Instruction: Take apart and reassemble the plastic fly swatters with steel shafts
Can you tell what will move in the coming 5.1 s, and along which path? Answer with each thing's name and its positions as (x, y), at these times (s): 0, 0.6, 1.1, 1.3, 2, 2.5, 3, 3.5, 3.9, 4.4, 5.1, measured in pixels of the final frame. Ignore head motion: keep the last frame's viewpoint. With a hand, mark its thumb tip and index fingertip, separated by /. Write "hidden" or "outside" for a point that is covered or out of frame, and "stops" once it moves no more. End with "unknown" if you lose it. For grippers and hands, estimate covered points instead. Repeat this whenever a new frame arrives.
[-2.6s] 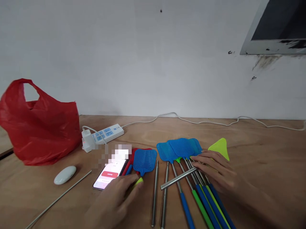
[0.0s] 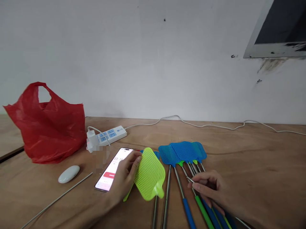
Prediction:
yellow-green swatter head: (150, 174) (160, 197) (168, 164) (166, 163) (151, 157) (149, 158) stops
steel shaft: (218, 202) (210, 202) (220, 197) (221, 198) (222, 191) (219, 191) (201, 189) (183, 196) (178, 201) (177, 197) (175, 197)
steel shaft: (155, 211) (155, 211) (155, 211) (155, 211) (155, 211) (155, 211) (155, 211) (155, 211) (155, 211) (162, 198) (163, 198)
left hand: (142, 156)/(143, 160) (156, 170)/(156, 172) (155, 168)/(155, 156) (153, 165)/(154, 163) (143, 157)/(141, 159) (145, 171)/(148, 161) (134, 178)/(147, 161) (145, 180)/(155, 172) (154, 195)/(162, 188) (156, 201)/(173, 186) (151, 208)/(182, 200)
right hand: (191, 184)/(188, 190) (195, 205)/(182, 200) (193, 183)/(180, 174) (193, 183)/(180, 174) (199, 165)/(191, 169) (207, 157)/(210, 179) (192, 168)/(189, 165) (176, 186)/(175, 160) (175, 187)/(168, 184) (188, 180)/(180, 180) (188, 186)/(190, 193)

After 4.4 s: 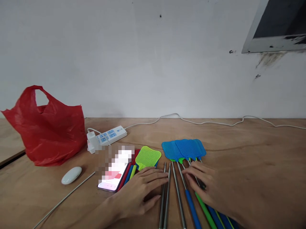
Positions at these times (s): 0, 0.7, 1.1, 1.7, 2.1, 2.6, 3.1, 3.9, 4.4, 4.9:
yellow-green swatter head: hidden hidden hidden hidden hidden hidden (195, 150) (195, 150) (198, 149) (194, 132)
steel shaft: hidden hidden hidden hidden hidden hidden (201, 172) (201, 172) (206, 169) (215, 162)
yellow-green handle grip: hidden hidden hidden hidden hidden hidden (219, 205) (219, 205) (223, 207) (250, 212)
blue swatter head: hidden hidden hidden (199, 148) (199, 148) (199, 148) (197, 134) (170, 151) stops
steel shaft: hidden hidden hidden hidden hidden (205, 167) (206, 162) (180, 176) stops
blue handle grip: hidden hidden hidden hidden hidden (223, 204) (221, 201) (192, 210) stops
left hand: (158, 198)/(174, 183) (153, 205)/(183, 196) (164, 198)/(182, 193) (162, 199)/(177, 194) (161, 193)/(174, 188) (160, 189)/(170, 187) stops
right hand: (189, 177)/(181, 177) (189, 183)/(191, 189) (188, 184)/(193, 190) (200, 170)/(201, 172) (201, 168)/(201, 170) (207, 169)/(202, 164) (202, 157)/(205, 157) (198, 171)/(198, 172) (207, 172)/(203, 164) (205, 155)/(207, 149)

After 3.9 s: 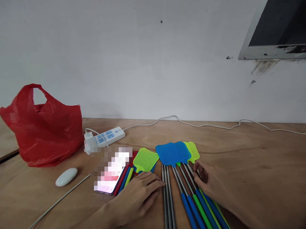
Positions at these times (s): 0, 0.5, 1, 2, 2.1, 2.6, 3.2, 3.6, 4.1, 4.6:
yellow-green swatter head: (193, 151) (196, 151) (192, 134) (164, 188) (164, 187) (161, 174) (163, 171) (161, 172) (150, 155) (166, 197)
steel shaft: (199, 174) (204, 172) (213, 164) (199, 186) (198, 186) (194, 183) (197, 184) (198, 181) (201, 176) (201, 201)
yellow-green handle grip: (221, 214) (221, 210) (247, 213) (235, 188) (235, 188) (235, 191) (241, 194) (251, 191) (242, 193) (225, 174)
left hand: (158, 193)/(169, 190) (158, 193)/(169, 189) (158, 192)/(168, 189) (147, 175)/(156, 174) (146, 175)/(155, 175) (158, 174)/(157, 184) (152, 170)/(145, 181) (154, 167)/(153, 177) (145, 158)/(146, 160) (159, 180)/(156, 193)
right hand: (196, 174)/(196, 175) (205, 175)/(201, 167) (203, 157)/(205, 152) (186, 184)/(187, 191) (186, 185)/(186, 192) (187, 182)/(181, 180) (188, 182)/(182, 184) (192, 181)/(183, 174) (194, 175)/(188, 175) (197, 192)/(179, 188)

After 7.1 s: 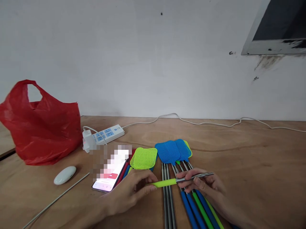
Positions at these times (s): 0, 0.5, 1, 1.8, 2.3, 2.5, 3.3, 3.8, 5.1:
steel shaft: (194, 177) (209, 157) (203, 171) (205, 184) (209, 180) (209, 176) (183, 177) (175, 185) (168, 187)
yellow-green handle grip: (164, 183) (157, 181) (153, 188) (132, 178) hidden hidden hidden (132, 174) (132, 174)
left hand: (157, 188)/(156, 190) (156, 180)/(153, 192) (156, 196)/(149, 196) (132, 177)/(133, 171) (144, 173)/(141, 178) (149, 174)/(146, 180) (158, 190)/(159, 188) (157, 189)/(157, 194) (132, 193)/(125, 204)
right hand: (193, 176)/(185, 179) (217, 149)/(213, 154) (206, 158)/(204, 166) (200, 159)/(195, 169) (201, 158)/(192, 159) (196, 158)/(189, 162) (191, 171)/(194, 170) (185, 188)/(181, 183) (212, 183)/(217, 195)

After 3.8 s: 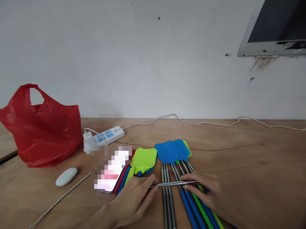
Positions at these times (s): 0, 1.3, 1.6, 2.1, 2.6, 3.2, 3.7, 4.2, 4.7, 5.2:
steel shaft: (175, 184) (169, 186) (169, 201) (172, 180) (152, 182) (162, 196) stops
blue swatter head: (167, 152) (167, 152) (167, 152) (167, 152) (167, 152) (167, 152) (170, 145) (252, 167) (212, 156) (220, 175)
steel shaft: (177, 177) (177, 177) (177, 177) (177, 177) (177, 177) (177, 177) (184, 165) (198, 168) (180, 170) (173, 188)
blue handle grip: (189, 209) (189, 209) (189, 209) (189, 209) (189, 209) (189, 209) (204, 200) (170, 170) (156, 181) (149, 191)
left hand: (157, 188)/(157, 193) (133, 192)/(126, 203) (152, 205)/(144, 216) (161, 190)/(157, 199) (145, 195)/(141, 207) (159, 191)/(154, 201) (155, 183)/(154, 192) (158, 179)/(161, 176) (155, 185)/(154, 190) (153, 190)/(147, 196)
right hand: (185, 187)/(180, 182) (211, 181)/(215, 193) (190, 197)/(193, 209) (187, 171)/(181, 171) (191, 163)/(188, 170) (184, 184)/(189, 189) (186, 171)/(192, 179) (189, 171)/(187, 168) (186, 190)/(180, 192) (188, 181)/(186, 188)

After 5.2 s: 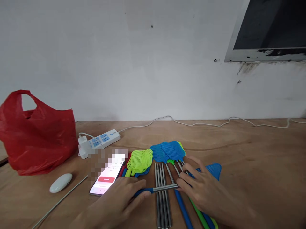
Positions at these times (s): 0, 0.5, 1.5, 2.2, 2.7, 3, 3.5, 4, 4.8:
blue swatter head: (209, 172) (218, 172) (191, 190) (188, 162) (200, 161) (220, 144) (176, 143) (164, 155) (155, 169)
steel shaft: (166, 187) (165, 187) (148, 194) (159, 181) (167, 183) (184, 159) (201, 193) (204, 196) (192, 190)
blue handle grip: (145, 191) (133, 190) (128, 196) (138, 195) (153, 191) (143, 189) (127, 185) (127, 189) (127, 189)
left hand: (149, 190)/(143, 197) (138, 189)/(136, 198) (137, 197)/(132, 205) (148, 195)/(146, 205) (156, 198)/(154, 202) unknown
right hand: (181, 180)/(180, 186) (190, 180)/(192, 190) (193, 174)/(189, 180) (197, 152)/(196, 161) (174, 171)/(169, 177) (195, 150)/(195, 156) (181, 159)/(189, 176) (177, 170)/(187, 184) (172, 184)/(185, 202)

